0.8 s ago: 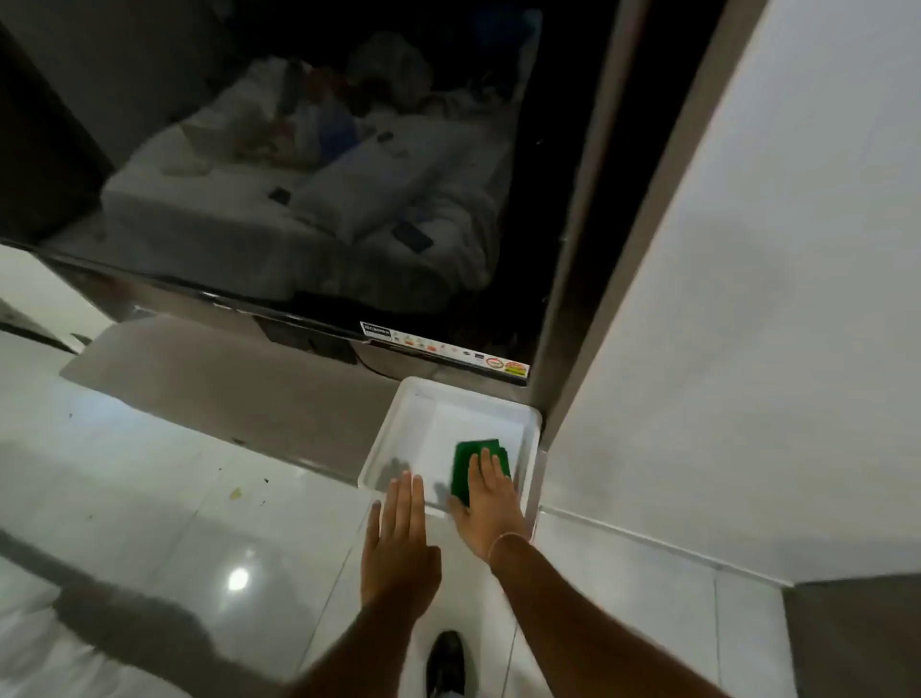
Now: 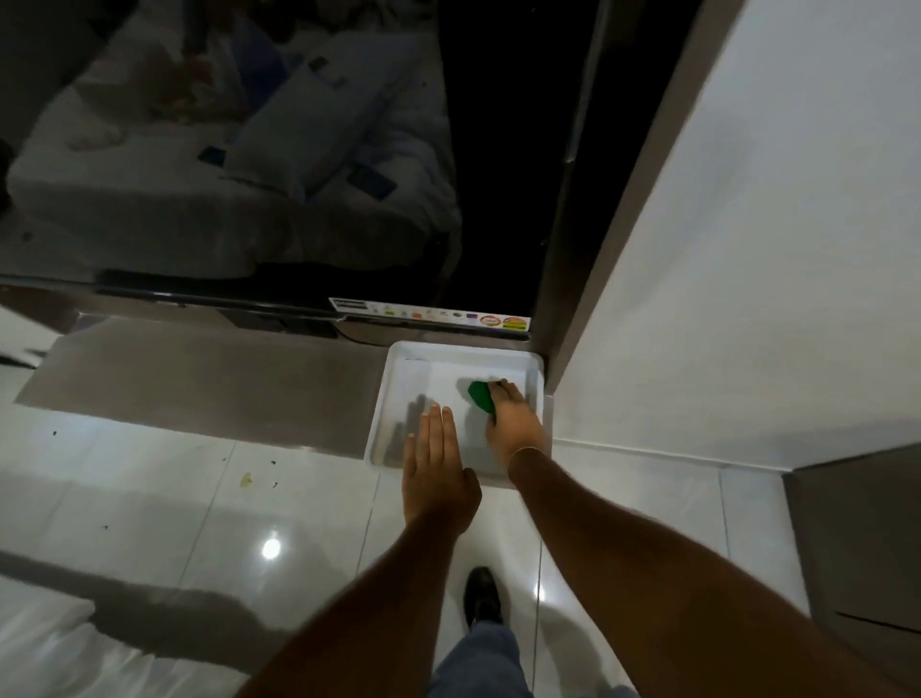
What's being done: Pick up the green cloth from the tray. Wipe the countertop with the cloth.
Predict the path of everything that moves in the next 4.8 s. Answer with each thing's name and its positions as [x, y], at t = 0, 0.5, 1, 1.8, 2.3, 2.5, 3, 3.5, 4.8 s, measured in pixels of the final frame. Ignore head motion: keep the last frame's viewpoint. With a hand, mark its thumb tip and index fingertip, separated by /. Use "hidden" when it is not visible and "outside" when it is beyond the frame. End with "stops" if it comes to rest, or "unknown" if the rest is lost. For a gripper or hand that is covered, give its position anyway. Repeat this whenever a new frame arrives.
green cloth: [485, 396] [826, 491] outside outside outside outside outside outside outside
left hand: [462, 466]/[443, 410] [755, 499]/[759, 430] outside outside outside outside outside outside outside
right hand: [493, 414]/[493, 380] [836, 527]/[838, 477] outside outside outside outside outside outside outside

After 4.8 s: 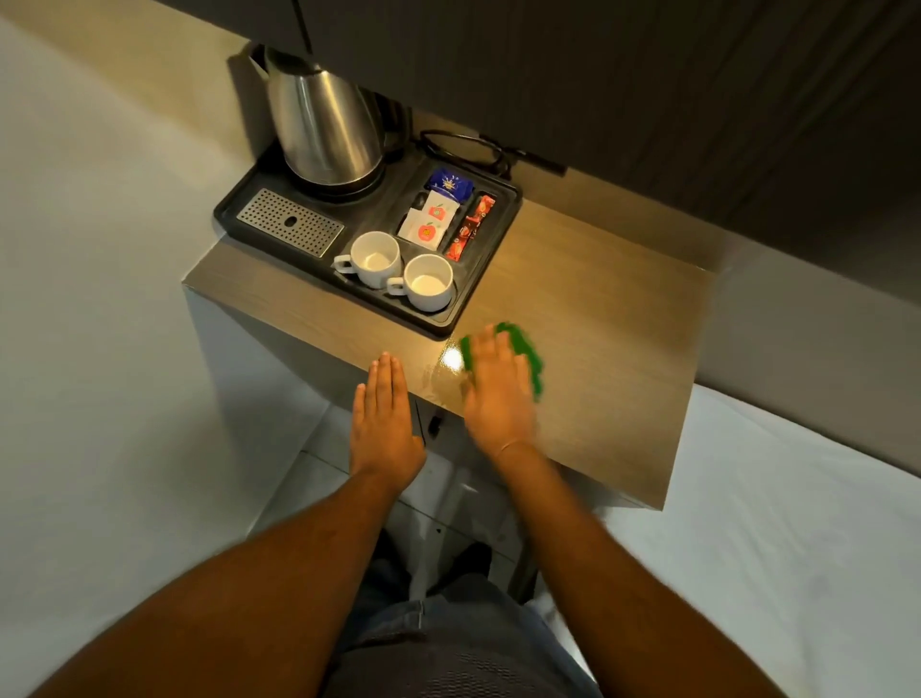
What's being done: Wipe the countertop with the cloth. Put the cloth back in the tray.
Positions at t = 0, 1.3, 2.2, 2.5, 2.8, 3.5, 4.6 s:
green cloth: [507, 357] [665, 283] [567, 273] [695, 319] [578, 409] [417, 387] outside
left hand: [416, 436]/[387, 360] [470, 445]/[447, 348] [467, 443]/[448, 349] [464, 444]/[446, 348] [467, 444]/[445, 348] [386, 429]/[358, 362] outside
right hand: [470, 376]/[483, 332] [643, 286]/[653, 256] [549, 298]/[548, 262] [674, 329]/[689, 301] [550, 422]/[560, 379] [403, 434]/[392, 374] outside

